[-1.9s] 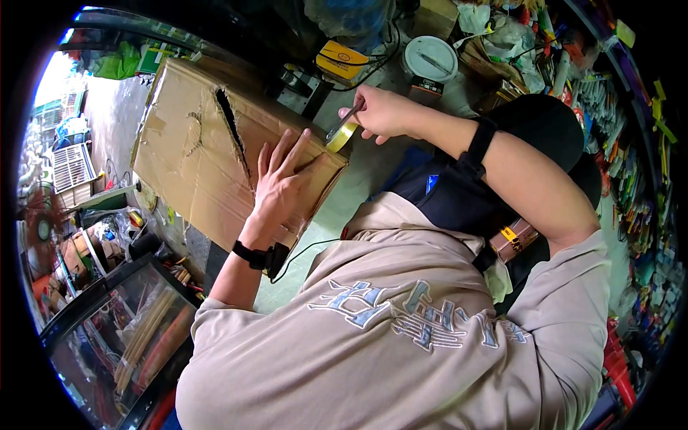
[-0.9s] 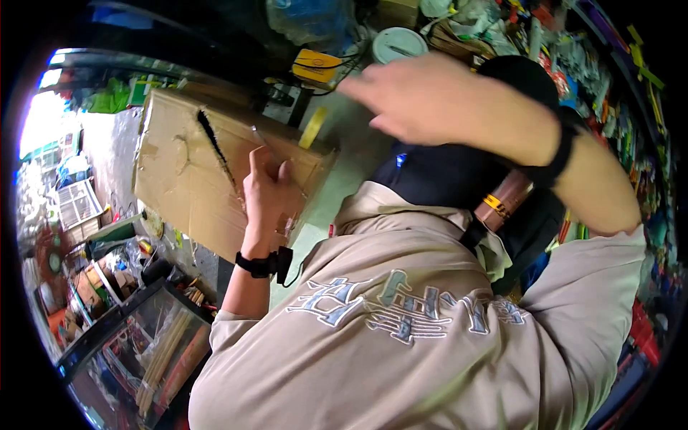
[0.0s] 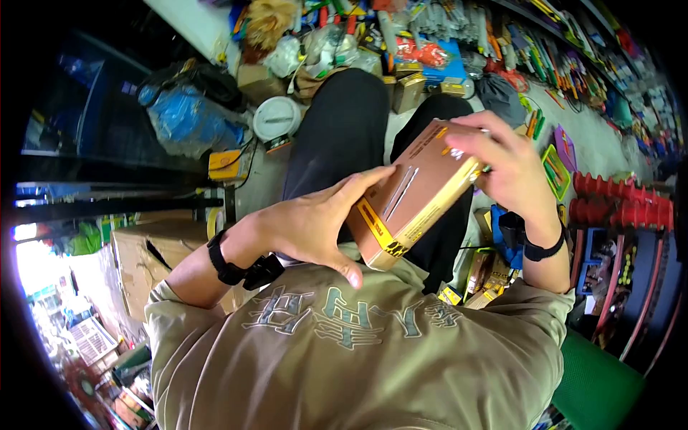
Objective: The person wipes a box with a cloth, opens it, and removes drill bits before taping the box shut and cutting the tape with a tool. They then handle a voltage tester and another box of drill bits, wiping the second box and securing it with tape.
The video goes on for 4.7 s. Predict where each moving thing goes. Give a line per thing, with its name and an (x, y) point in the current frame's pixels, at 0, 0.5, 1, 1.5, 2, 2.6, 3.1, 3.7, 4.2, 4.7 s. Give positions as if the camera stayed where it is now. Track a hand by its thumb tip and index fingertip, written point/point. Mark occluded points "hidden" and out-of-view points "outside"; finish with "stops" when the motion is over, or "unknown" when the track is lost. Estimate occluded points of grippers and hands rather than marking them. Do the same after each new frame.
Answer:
brown drill bit box with red 8x160 print: (415, 193) (513, 190) (536, 172) (563, 182) (562, 219) (538, 198) (438, 125) (392, 108) (403, 123) (388, 134)
small black box with green and orange trim: (278, 144) (278, 144) (278, 144) (278, 144) (278, 144) (278, 144) (278, 144) (278, 144) (286, 142) (295, 122)
left hand: (359, 288)/(387, 163) (441, 248)/(496, 131) (497, 218)/(522, 141) (539, 222)/(593, 129) (557, 246)/(617, 188) (501, 256)/(544, 184) (411, 132)/(412, 106) (368, 98)/(345, 33) (282, 148)/(272, 130) (293, 126)/(284, 111)
right hand: (466, 163)/(453, 139) (562, 184)/(567, 164) (570, 220)/(593, 184) (606, 208)/(602, 197) (562, 198)/(558, 170) (552, 155)/(526, 124) (467, 84)/(443, 90) (384, 99)/(388, 90) (391, 107)/(392, 97) (380, 128)/(389, 101)

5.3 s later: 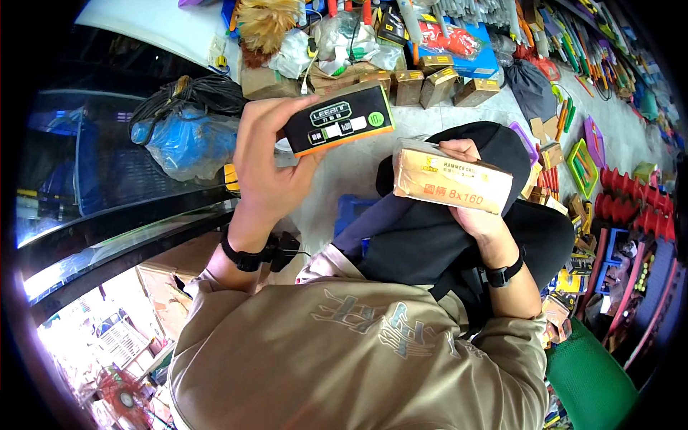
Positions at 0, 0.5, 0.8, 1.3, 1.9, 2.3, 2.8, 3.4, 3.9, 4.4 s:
brown drill bit box with red 8x160 print: (451, 176) (446, 181) (459, 178) (438, 172) (432, 180) (426, 176) (340, 165) (300, 173) (311, 154) (310, 151)
small black box with green and orange trim: (339, 119) (346, 117) (324, 134) (326, 128) stops
left hand: (329, 136)/(310, 94) (339, 133)/(326, 100) (328, 141)/(314, 132) (329, 135)/(314, 127) (328, 139)/(312, 124) (340, 152)/(320, 107) (324, 178)/(307, 138) (302, 182)/(287, 181) (311, 163)/(292, 157) (287, 133)/(285, 120)
right hand: (436, 186)/(440, 146) (437, 189)/(441, 145) (448, 182)/(444, 143) (426, 170)/(429, 131) (423, 182)/(428, 138) (415, 185)/(423, 139) (386, 170)/(395, 142) (387, 171)/(385, 151) (390, 161)/(387, 143) (396, 164)/(391, 147)

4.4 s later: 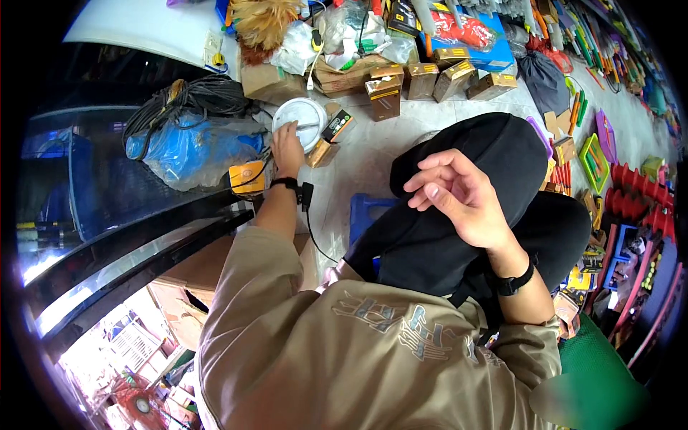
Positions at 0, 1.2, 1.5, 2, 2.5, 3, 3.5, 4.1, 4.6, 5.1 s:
drill bit in clear plastic tube: (305, 127) (597, 234) (606, 232) (620, 200) (618, 201) (614, 202) (610, 202) (596, 184) (581, 237) (567, 240)
left hand: (295, 134)/(292, 120) (627, 218)/(618, 214) (644, 249)/(633, 224) (653, 190)/(638, 187) (652, 188)/(634, 184) (651, 190)/(635, 186) (650, 191)/(634, 187) (638, 185)/(626, 182) (621, 242)/(619, 228) (620, 229)/(617, 218)
right hand: (427, 186)/(421, 165) (599, 275)/(604, 263) (597, 268)/(596, 263) (613, 225)/(606, 215) (619, 223)/(605, 205) (617, 226)/(605, 205) (617, 223)/(604, 201) (609, 208)/(601, 189) (600, 268)/(588, 264) (577, 262)/(575, 258)

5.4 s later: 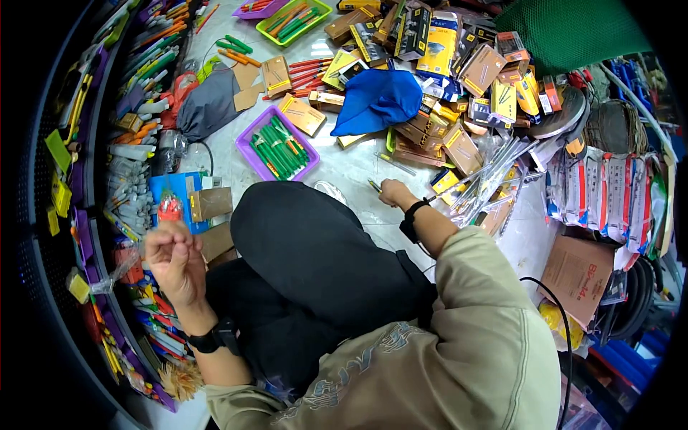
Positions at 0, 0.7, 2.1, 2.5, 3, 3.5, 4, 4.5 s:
brown drill bit box with yellow end label: (423, 131) (423, 131) (201, 277) (230, 240) (252, 229) (277, 216) (222, 252) (209, 267)
blue cloth: (378, 101) (378, 101) (353, 102) (319, 120) (141, 418) (135, 427) hidden hidden
left hand: (181, 245)/(170, 238) (166, 185)/(167, 180) (146, 322)/(162, 253) (139, 298)/(161, 237) (164, 331)/(165, 263) (189, 379)/(215, 318) outside/(172, 409) (156, 411)/(149, 377)
right hand: (382, 194)/(383, 190) (432, 114)/(444, 120) (354, 126)/(369, 99) (343, 90)/(334, 88) (273, 393)/(183, 381) (113, 359)/(111, 309) outside outside

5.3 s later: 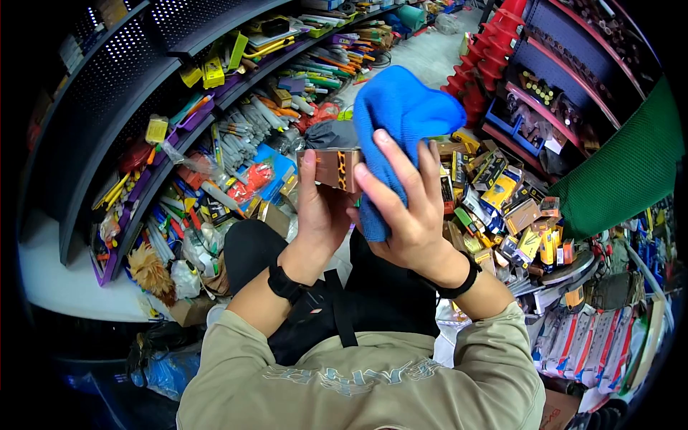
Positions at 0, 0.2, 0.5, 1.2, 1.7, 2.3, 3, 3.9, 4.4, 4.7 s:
brown drill bit box with yellow end label: (335, 170) (316, 162) (311, 164) (279, 161) (298, 152) (257, 284) (246, 290) (225, 303) (240, 334) (265, 349)
blue cloth: (400, 134) (364, 133) (359, 108) (306, 149) (317, 159) (229, 267) (217, 275) (231, 278) (249, 270) (252, 264)
left hand: (300, 150)/(346, 141) (288, 146)/(321, 139) (266, 157)/(298, 147) (252, 161)/(282, 149) (263, 162)/(298, 159) (253, 289)/(269, 291) (253, 303)/(249, 293) (232, 316)/(209, 301) (244, 343)/(232, 337) (267, 354)/(258, 352)
right hand: (357, 203)/(357, 166) (350, 192)/(334, 161) (377, 138)/(363, 126) (290, 166)/(286, 128) (295, 166)/(309, 124) (240, 304)/(224, 262) (231, 308)/(214, 273) (243, 306)/(214, 278) (254, 279)/(241, 252) (259, 274)/(247, 247)

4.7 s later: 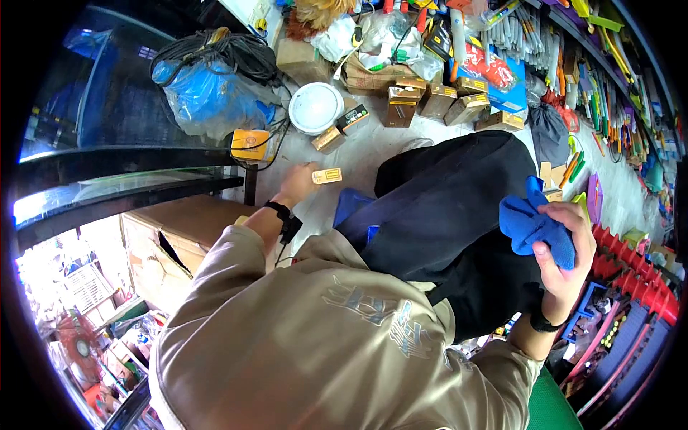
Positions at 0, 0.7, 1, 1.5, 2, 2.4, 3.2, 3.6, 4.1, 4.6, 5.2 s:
brown drill bit box with yellow end label: (326, 176) (321, 165) (321, 161) hidden hidden hidden hidden hidden hidden hidden hidden
blue cloth: (535, 224) (513, 193) (515, 200) (527, 278) (553, 222) (535, 184) (535, 201) (545, 247) (519, 278) stops
gold drill bit box with yellow square logos: hidden hidden hidden hidden (520, 270) (512, 257) (522, 254) (571, 284) (552, 257) (547, 268) (568, 283)
left hand: (322, 182)/(316, 170) (322, 174)/(311, 158) (325, 163)/(310, 152) (527, 271)/(549, 247) (582, 234)/(575, 194) (570, 187)/(563, 167) (569, 203)/(557, 186) (566, 256)/(559, 259) (569, 249)/(553, 241) (571, 229)/(563, 257) (589, 245)/(583, 199)
right hand: (530, 242)/(551, 208) (512, 213)/(531, 181) (516, 223)/(535, 189) (528, 294)/(565, 246) (512, 277)/(519, 282) (510, 269)/(521, 264) (525, 259)/(526, 260) (576, 299)/(577, 273) (577, 277)/(556, 257) (562, 298)/(589, 257) (567, 298)/(593, 291)

